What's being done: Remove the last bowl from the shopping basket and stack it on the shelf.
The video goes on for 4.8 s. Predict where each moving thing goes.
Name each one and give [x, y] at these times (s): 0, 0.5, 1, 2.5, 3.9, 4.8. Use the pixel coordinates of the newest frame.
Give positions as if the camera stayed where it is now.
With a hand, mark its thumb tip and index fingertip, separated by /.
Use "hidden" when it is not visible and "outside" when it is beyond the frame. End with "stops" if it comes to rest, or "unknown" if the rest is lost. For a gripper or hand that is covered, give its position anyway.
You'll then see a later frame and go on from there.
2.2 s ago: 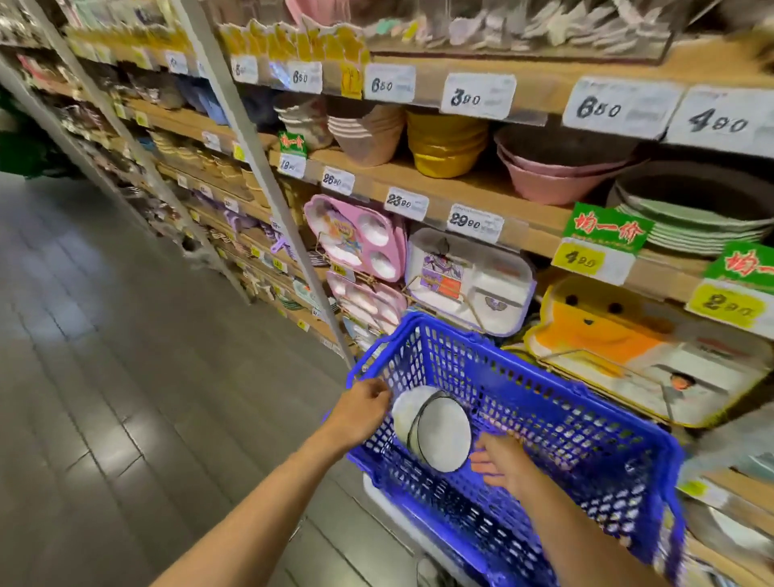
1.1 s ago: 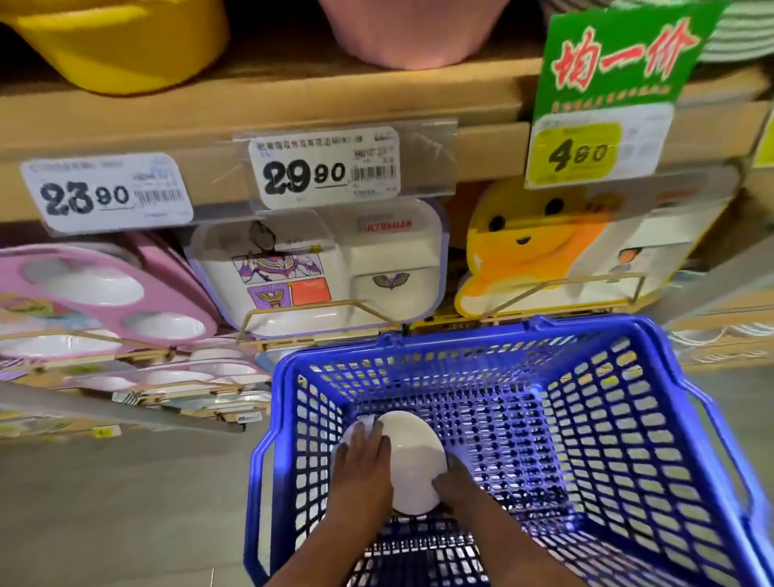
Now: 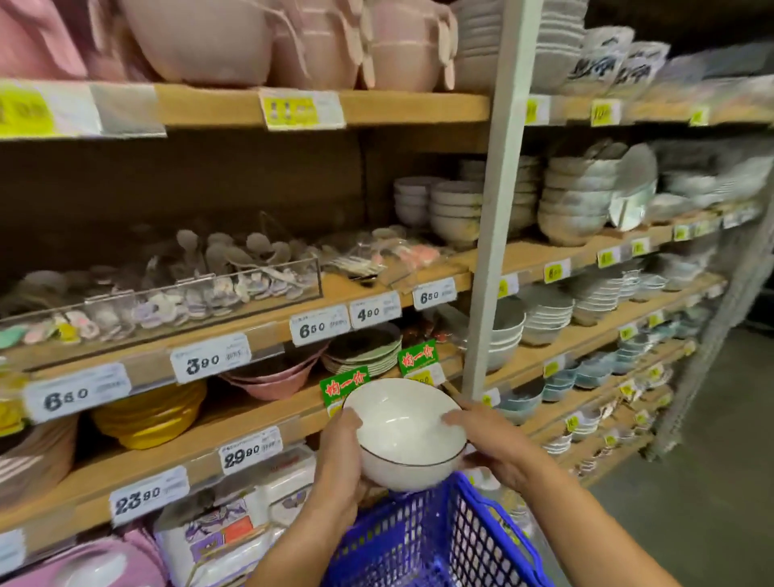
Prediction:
white floral ceramic bowl with dark rim: [404, 433] [595, 320] [685, 270] [512, 239] stops
left hand: [354, 415]/[371, 409] [550, 301]/[565, 296] [648, 248]/[656, 253] [494, 233]/[490, 222] [496, 232]/[488, 224] [493, 231]/[481, 226]
right hand: [440, 420]/[425, 407] [643, 314]/[614, 288] [719, 255]/[713, 243] [530, 221]/[516, 209] [527, 219]/[513, 216] [524, 222]/[511, 220]

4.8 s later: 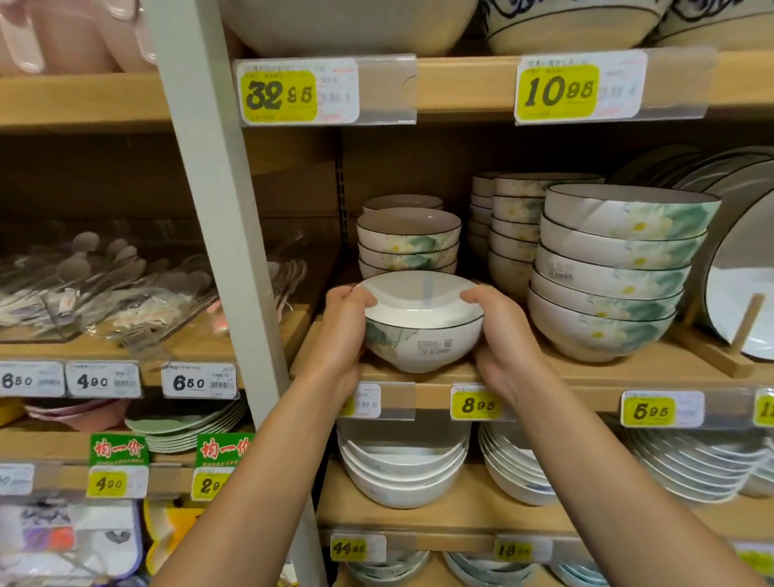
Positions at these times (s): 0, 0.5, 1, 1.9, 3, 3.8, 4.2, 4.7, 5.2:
white floral ceramic bowl with dark rim: [420, 321] [419, 320] [416, 320] [408, 334] stops
left hand: [372, 303]/[374, 289] [367, 294]/[379, 282] [361, 290]/[378, 286] [303, 338]/[330, 338] outside outside outside outside outside
right hand: [461, 297]/[453, 287] [462, 292]/[451, 277] [465, 295]/[457, 284] [505, 329]/[494, 316] outside outside outside [52, 572]/[71, 524] [124, 523]/[115, 461]

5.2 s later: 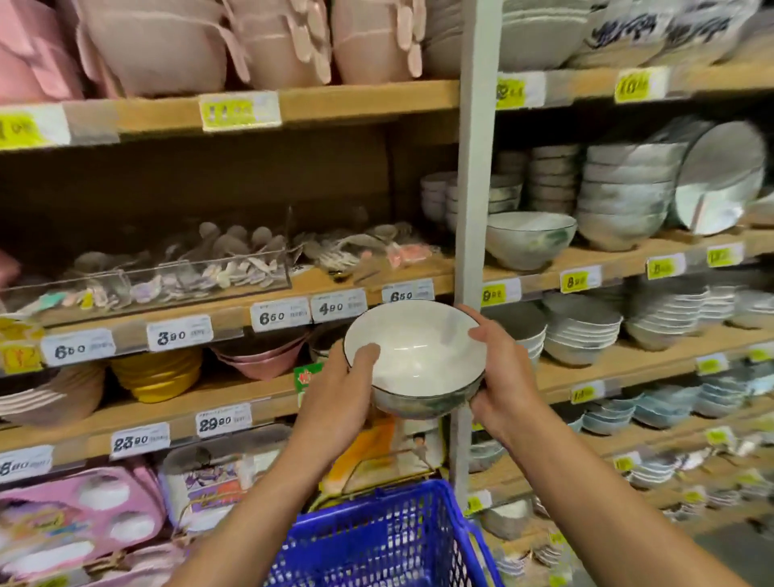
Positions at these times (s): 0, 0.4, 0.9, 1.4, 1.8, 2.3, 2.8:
white floral ceramic bowl with dark rim: [416, 358] [576, 310] [653, 251] [576, 189] [539, 196] [535, 213] [537, 213]
left hand: [366, 339]/[371, 326] [528, 282]/[521, 261] [586, 228]/[570, 216] [529, 165]/[521, 161] [482, 181]/[492, 186] [484, 201]/[486, 203] [490, 203]/[490, 205]
right hand: [467, 337]/[452, 306] [603, 277]/[576, 259] [692, 229]/[656, 209] [604, 167]/[588, 163] [574, 159]/[545, 179] [570, 178]/[536, 195] [573, 181]/[541, 195]

